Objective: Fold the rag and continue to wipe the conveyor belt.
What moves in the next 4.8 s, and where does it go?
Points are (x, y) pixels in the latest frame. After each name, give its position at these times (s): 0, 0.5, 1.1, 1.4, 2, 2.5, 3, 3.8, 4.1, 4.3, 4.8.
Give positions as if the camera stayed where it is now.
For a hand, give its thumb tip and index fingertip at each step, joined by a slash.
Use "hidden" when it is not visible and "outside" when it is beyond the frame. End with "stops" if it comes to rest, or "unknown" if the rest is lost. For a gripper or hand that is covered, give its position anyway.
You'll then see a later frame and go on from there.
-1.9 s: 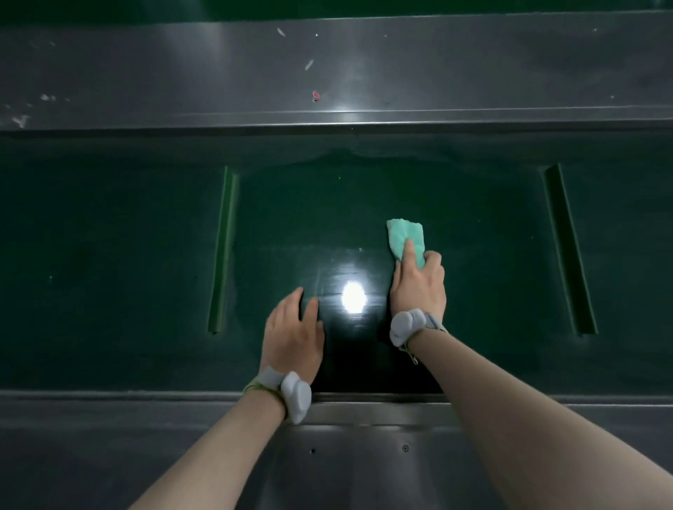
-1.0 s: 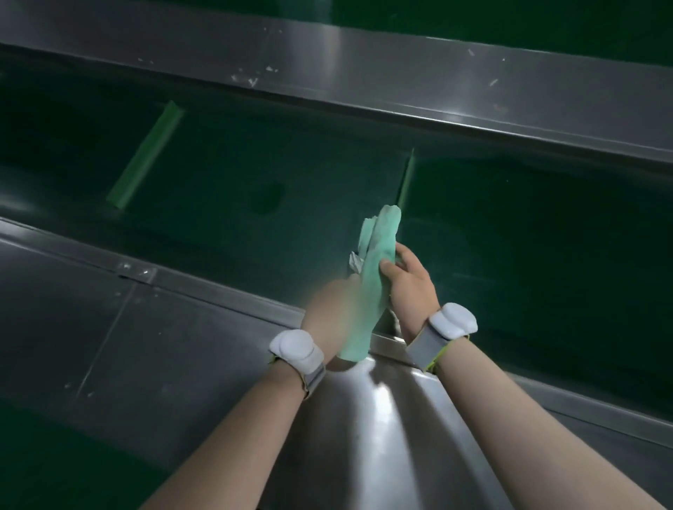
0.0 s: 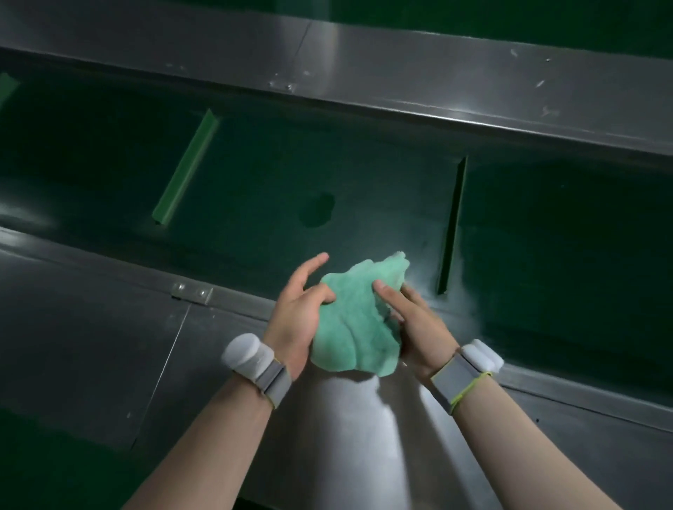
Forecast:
mint green rag: (357, 318) (376, 255) (318, 263) (299, 260) (281, 277) (287, 277) (312, 267) (368, 186) (323, 199) (321, 211) (293, 191)
left hand: (332, 298)/(332, 260) (369, 287)/(378, 238) (304, 239)/(300, 240) (288, 231)/(271, 234) (268, 266)/(263, 263) (287, 248)/(277, 259) (288, 249)/(294, 257) (288, 214)/(290, 215) (249, 202)/(248, 206) (242, 198)/(237, 203) (238, 190)/(236, 195)
right hand: (375, 284)/(372, 282) (368, 301)/(389, 234) (341, 250)/(347, 252) (314, 240)/(322, 245) (290, 280)/(314, 270) (293, 279)/(317, 275) (336, 249)/(334, 255) (352, 199)/(375, 199) (311, 210)/(330, 214) (299, 226)/(330, 212) (275, 213)/(291, 199)

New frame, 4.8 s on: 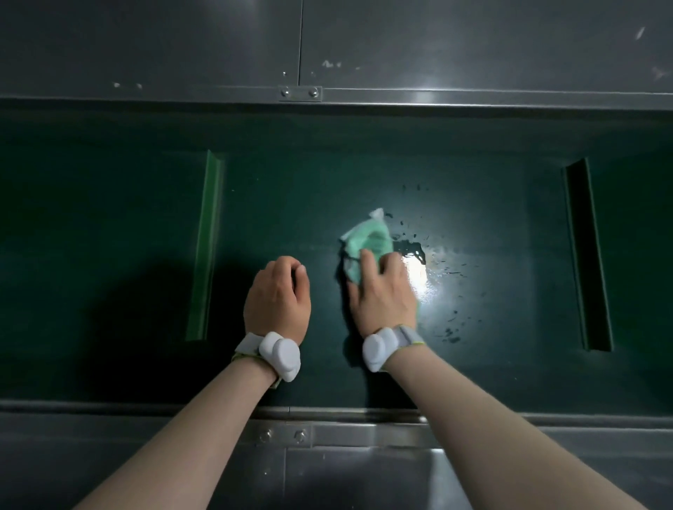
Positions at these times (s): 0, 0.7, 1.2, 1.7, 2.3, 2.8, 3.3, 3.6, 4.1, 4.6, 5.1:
mint green rag: (367, 247) (339, 243) (440, 223) (473, 239) (359, 281) (430, 280) (523, 283) (448, 312) (564, 232) (530, 273) (320, 217)
left hand: (299, 268)/(296, 273) (300, 277)/(297, 254) (297, 281)/(297, 251) (297, 280)/(298, 248) (292, 307)/(288, 265) (317, 348)/(304, 292) (377, 335)/(365, 292) (411, 346)/(406, 315) (406, 357)/(406, 303) (335, 314)/(339, 282) (266, 257)/(270, 222)
right hand: (350, 282)/(366, 258) (334, 276)/(342, 257) (418, 257)/(431, 241) (474, 261)/(487, 242) (376, 326)/(370, 297) (428, 324)/(432, 300) (535, 316)/(535, 290) (446, 340)/(449, 316) (569, 278)/(565, 251) (521, 321)/(540, 292) (329, 255)/(322, 230)

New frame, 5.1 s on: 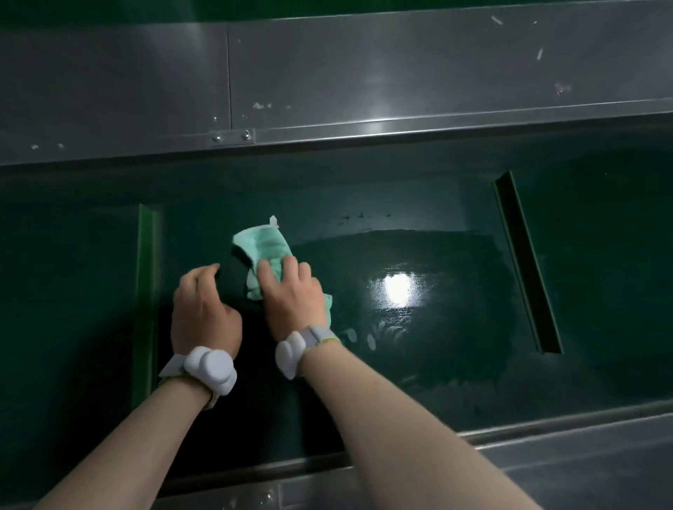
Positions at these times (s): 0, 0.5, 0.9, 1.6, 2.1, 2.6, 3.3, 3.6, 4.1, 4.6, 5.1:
mint green rag: (267, 258) (435, 207) (280, 211) (250, 195) (407, 161) (336, 155) (358, 178) (482, 178) (267, 269) (335, 179) (184, 236)
left hand: (212, 308)/(214, 270) (216, 302)/(224, 275) (210, 291)/(221, 273) (226, 277)/(231, 247) (222, 278)/(230, 247) (223, 285)/(229, 249) (219, 281)/(231, 251) (221, 281)/(230, 247) (213, 307)/(217, 274) (121, 275)/(116, 266) (117, 290)/(124, 288)
right hand: (281, 295)/(271, 271) (424, 245)/(428, 225) (302, 246)/(292, 217) (267, 226)/(257, 198) (402, 194)/(402, 171) (348, 184)/(345, 155) (380, 210)/(372, 185) (489, 215)/(489, 194) (295, 305)/(282, 278) (339, 213)/(335, 191) (211, 258)/(195, 235)

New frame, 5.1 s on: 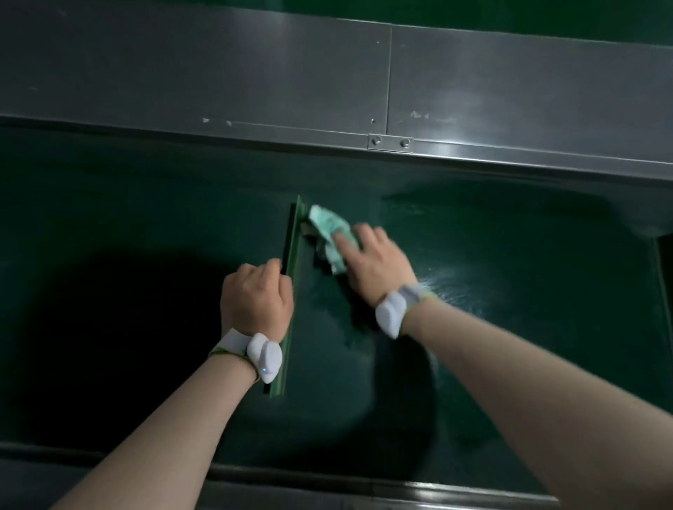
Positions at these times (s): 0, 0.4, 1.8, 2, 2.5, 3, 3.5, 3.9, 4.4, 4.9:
mint green rag: (332, 234) (306, 259) (571, 265) (388, 291) (505, 304) (294, 371) (414, 376) (354, 408) (515, 397) (627, 415)
left hand: (273, 277)/(273, 275) (269, 272)/(272, 277) (282, 306)/(279, 275) (282, 306)/(280, 273) (280, 312)/(274, 289) (255, 332)/(264, 321) (280, 391)/(292, 356) (241, 436)/(248, 388) (333, 426)/(341, 380) (426, 411)/(431, 372)
right hand: (355, 262)/(342, 235) (318, 298)/(308, 268) (555, 303)/(566, 281) (396, 336)/(391, 303) (493, 342)/(507, 316) (301, 426)/(296, 384) (405, 420)/(412, 384) (382, 451)/(362, 410) (508, 442)/(508, 407) (643, 459)/(637, 419)

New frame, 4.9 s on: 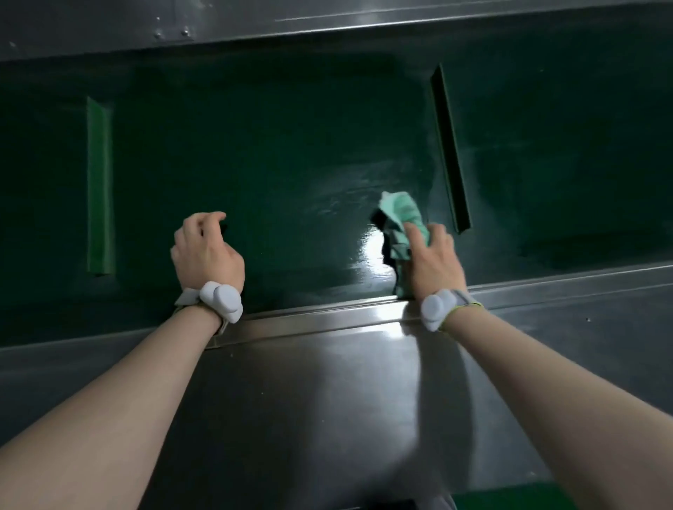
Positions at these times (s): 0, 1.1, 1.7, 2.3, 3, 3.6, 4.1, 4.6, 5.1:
mint green rag: (402, 226) (421, 123) (417, 107) (388, 124) (211, 92) (291, 64) (141, 79) (120, 134) (344, 116)
left hand: (216, 250)/(219, 220) (241, 231)/(249, 210) (241, 191)/(233, 165) (228, 150)/(222, 145) (191, 162)/(189, 147) (104, 127)/(94, 110) (74, 153)/(76, 144) (80, 156)/(77, 134) (72, 189)/(84, 156)
right hand: (418, 257)/(408, 227) (425, 157)/(427, 138) (421, 144)/(424, 125) (387, 165)/(391, 131) (232, 123)/(221, 104) (290, 101)/(295, 84) (166, 106)/(153, 84) (148, 165)/(136, 144) (348, 154)/(350, 132)

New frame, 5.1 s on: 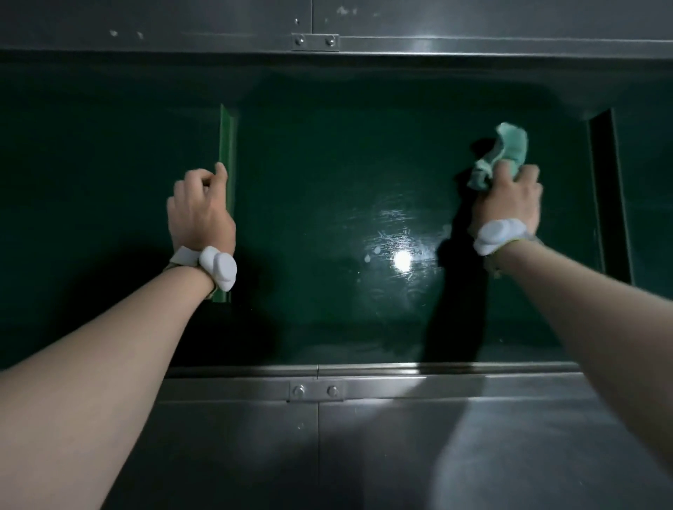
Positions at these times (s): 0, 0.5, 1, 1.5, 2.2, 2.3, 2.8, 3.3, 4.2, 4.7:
mint green rag: (502, 156) (319, 266) (398, 243) (452, 274) (546, 286) (590, 289) (458, 297) (482, 259) (569, 321) (557, 421)
left hand: (202, 207)/(216, 171) (211, 259)/(218, 220) (222, 272)/(218, 238) (278, 294)/(256, 265) (410, 321)/(411, 283) (415, 325)/(412, 284) (409, 323)/(409, 290) (412, 329)/(414, 287) (490, 331)/(480, 317) (549, 416)/(522, 385)
right hand: (497, 198)/(502, 174) (350, 294)/(331, 267) (399, 281)/(398, 249) (472, 313)/(459, 277) (560, 328)/(548, 294) (599, 331)/(593, 295) (479, 332)/(468, 299) (488, 301)/(482, 266) (561, 351)/(578, 297) (568, 428)/(547, 392)

